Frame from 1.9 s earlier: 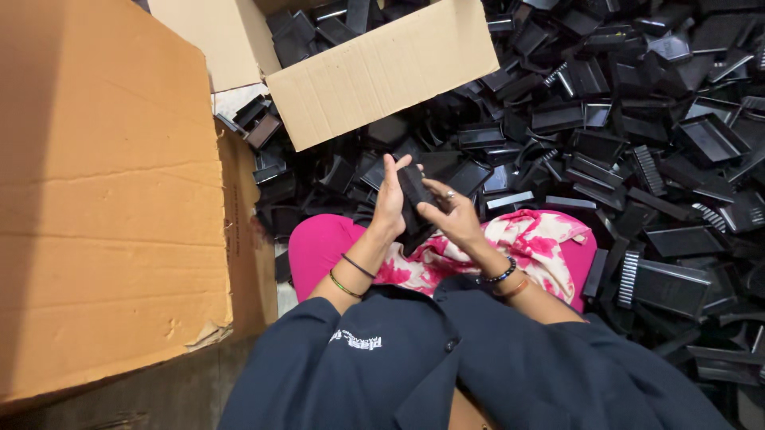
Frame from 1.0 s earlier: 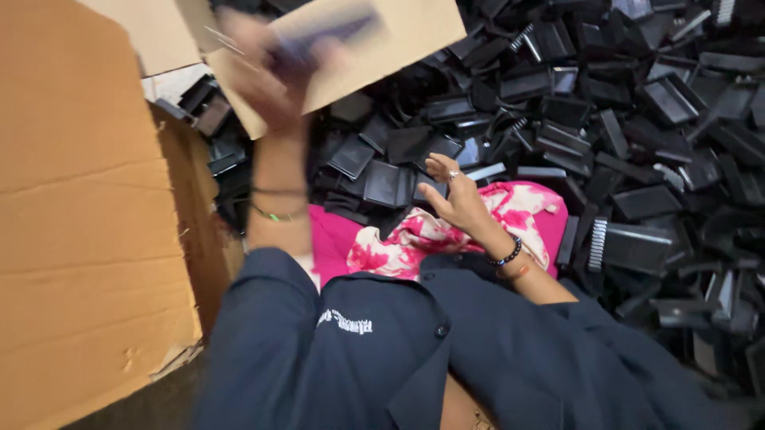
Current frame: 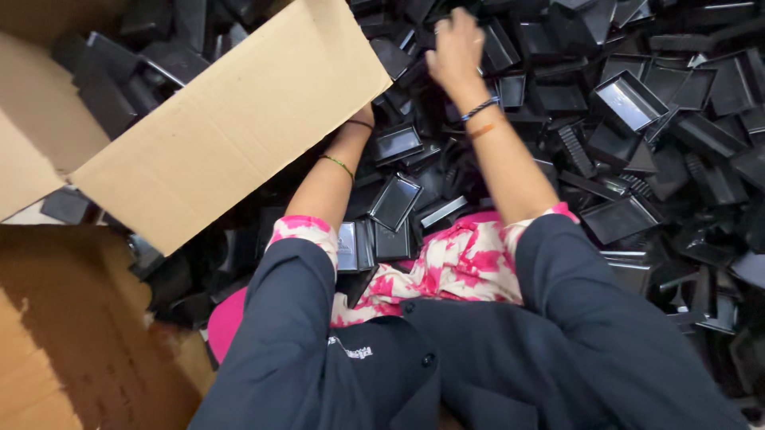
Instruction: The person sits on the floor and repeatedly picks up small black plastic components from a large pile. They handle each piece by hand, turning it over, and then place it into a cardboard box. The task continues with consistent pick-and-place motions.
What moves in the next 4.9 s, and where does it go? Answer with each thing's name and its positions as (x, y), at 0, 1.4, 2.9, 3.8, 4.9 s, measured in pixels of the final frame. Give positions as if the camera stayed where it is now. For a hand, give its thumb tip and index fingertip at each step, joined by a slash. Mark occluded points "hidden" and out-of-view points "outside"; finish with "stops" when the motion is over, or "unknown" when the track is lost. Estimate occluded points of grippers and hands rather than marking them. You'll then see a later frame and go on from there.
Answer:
black plastic tray: hidden (386, 138) (340, 245) (290, 260) (321, 243)
black plastic cover: hidden (490, 50) (385, 158) (309, 252) hidden
left hand: (370, 69)/(353, 49) (380, 143)/(371, 118) (327, 236)/(330, 225) (296, 262)/(257, 235) (282, 212)/(304, 207)
right hand: (420, 49)/(436, 9) (445, 43)/(442, 22) (397, 179)/(389, 150) (319, 264)/(317, 248) (391, 224)/(397, 197)

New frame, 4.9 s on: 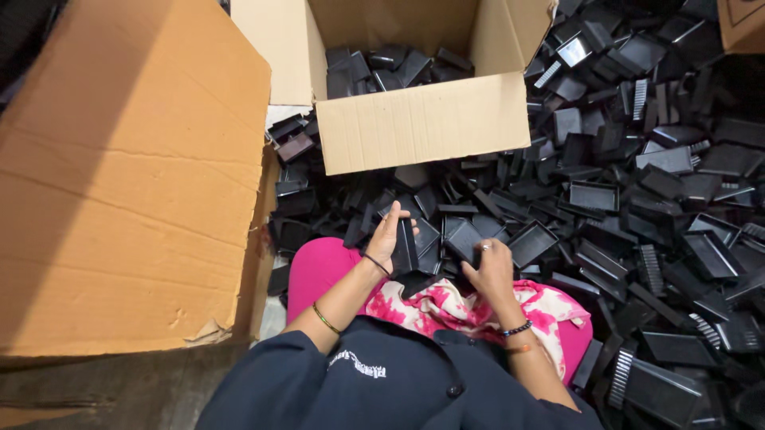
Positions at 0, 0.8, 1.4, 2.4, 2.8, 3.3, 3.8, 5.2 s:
black plastic tray: (405, 245) (407, 243) (351, 122) (415, 270) (414, 259) (422, 252) (419, 249) hidden
black cover with glossy strip: (464, 240) (468, 232) (532, 247) stops
black plastic cover: hidden hidden (444, 283) (432, 263) (429, 252) (430, 254) (427, 253) hidden
left hand: (395, 205)/(407, 214) (400, 209)/(411, 213) (332, 102)/(345, 85) (424, 238)/(436, 249) (401, 217)/(424, 219) (419, 224)/(420, 217) (425, 233)/(419, 211) unknown
right hand: (463, 264)/(480, 244) (466, 250)/(485, 233) (441, 265)/(456, 250) (428, 273)/(437, 258) (428, 268)/(439, 244) (418, 267)/(427, 241) (422, 264)/(428, 239) (492, 268)/(502, 257)

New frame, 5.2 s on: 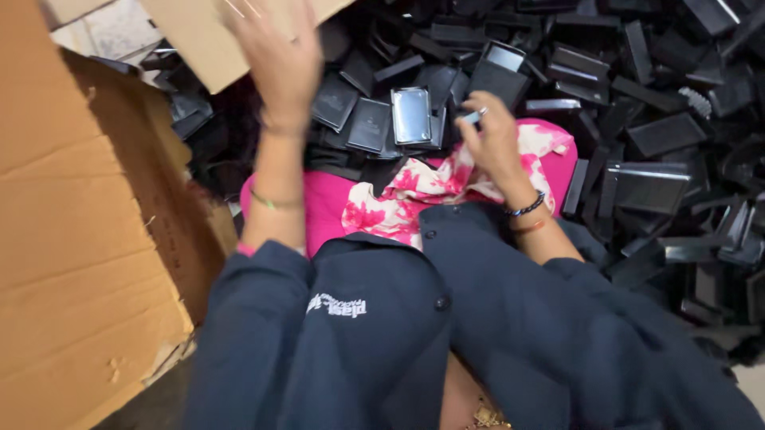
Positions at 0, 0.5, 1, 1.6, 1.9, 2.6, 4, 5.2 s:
black cover with glossy strip: (497, 76) (512, 59) (517, 68) (385, 112) (383, 131) (322, 7) hidden hidden
glossy black plastic tray: (411, 116) (411, 115) (408, 96) (365, 121) (373, 132) (315, 16) hidden hidden
black plastic tray: hidden hidden hidden hidden hidden hidden (426, 91) (370, 138)
right hand: (458, 120)/(466, 102) (501, 82)/(501, 68) (490, 92)/(512, 56) (384, 130)/(389, 93) (376, 153)/(378, 113) (402, 157)/(407, 127) unknown

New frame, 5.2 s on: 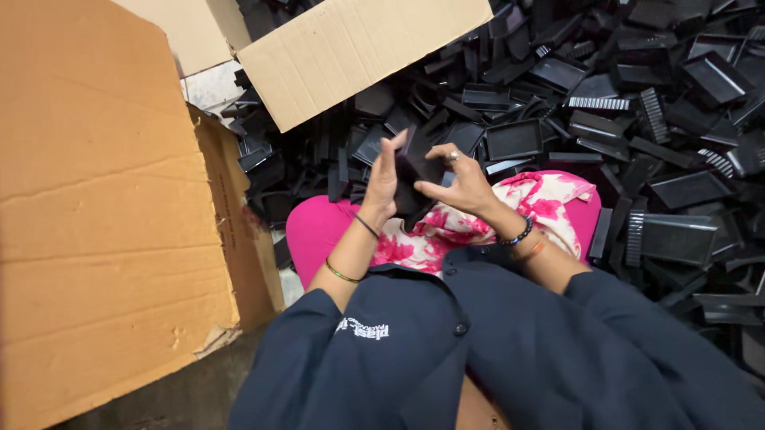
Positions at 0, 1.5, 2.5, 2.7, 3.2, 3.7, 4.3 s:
black plastic tray: hidden (460, 143) (425, 141) (404, 158) (410, 167) (407, 166) hidden
black plastic cover: hidden (504, 144) (480, 148) (426, 161) (418, 168) (414, 166) hidden
right hand: (419, 184)/(428, 156) (510, 138)/(521, 107) (472, 168)/(492, 142) (420, 182)/(436, 150) (406, 185)/(417, 152) (428, 200)/(435, 181) (573, 143)/(578, 87)

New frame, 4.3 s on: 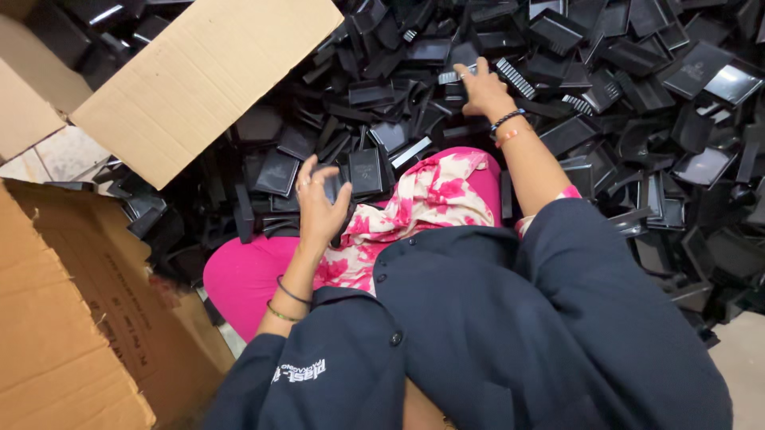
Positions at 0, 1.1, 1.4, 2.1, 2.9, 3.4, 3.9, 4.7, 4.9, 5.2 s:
black plastic tray: (333, 191) (262, 136) (317, 157) (319, 167) (322, 166) hidden hidden hidden hidden hidden
black cover with ribbed edge: (459, 86) (400, 111) (339, 164) (332, 169) (331, 162) hidden hidden hidden hidden hidden
black cover with ribbed edge: hidden hidden hidden hidden hidden hidden hidden (428, 96) (410, 110) (346, 130)
left hand: (347, 184)/(332, 167) (287, 135)/(253, 127) (322, 139)/(319, 129) (291, 154)/(295, 135) (314, 163)/(301, 147) unknown
right hand: (464, 115)/(452, 62) (392, 116)/(399, 107) (336, 173)/(336, 142) (326, 185)/(327, 156) (355, 171)/(349, 144) (397, 158)/(404, 151) (404, 137)/(411, 128) (424, 111)/(428, 79) (409, 115)/(423, 95) (369, 133)/(375, 129)

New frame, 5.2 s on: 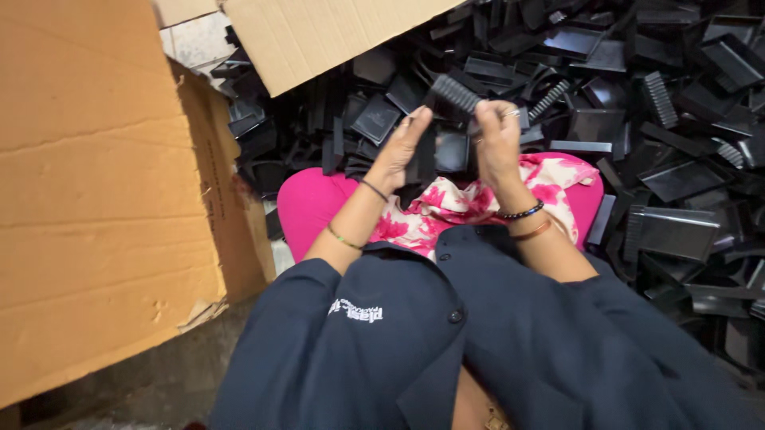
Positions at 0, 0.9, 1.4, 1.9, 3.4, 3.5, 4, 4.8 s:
black plastic tray: (418, 149) (415, 133) (418, 147) hidden hidden hidden hidden hidden
black cover with ribbed edge: (455, 99) (424, 135) (423, 139) hidden hidden hidden hidden hidden
black plastic tray: hidden hidden hidden hidden (378, 126) (385, 121) (411, 159) (424, 134)
black cover with ribbed edge: hidden hidden hidden hidden (507, 52) (501, 99) (444, 148) (433, 126)
left hand: (428, 112)/(436, 112) (391, 98)/(417, 98) (421, 126)/(401, 121) (385, 46)/(354, 21) (376, 101)/(373, 93) (386, 98)/(381, 91) (423, 116)/(426, 123) (405, 90)/(431, 94)
right hand: (478, 110)/(484, 108) (419, 161)/(428, 130) (428, 167)/(430, 150) (478, 144)/(486, 135) (492, 66)/(497, 53) (495, 99)/(497, 86) (438, 129)/(452, 104) (435, 139)/(441, 111)

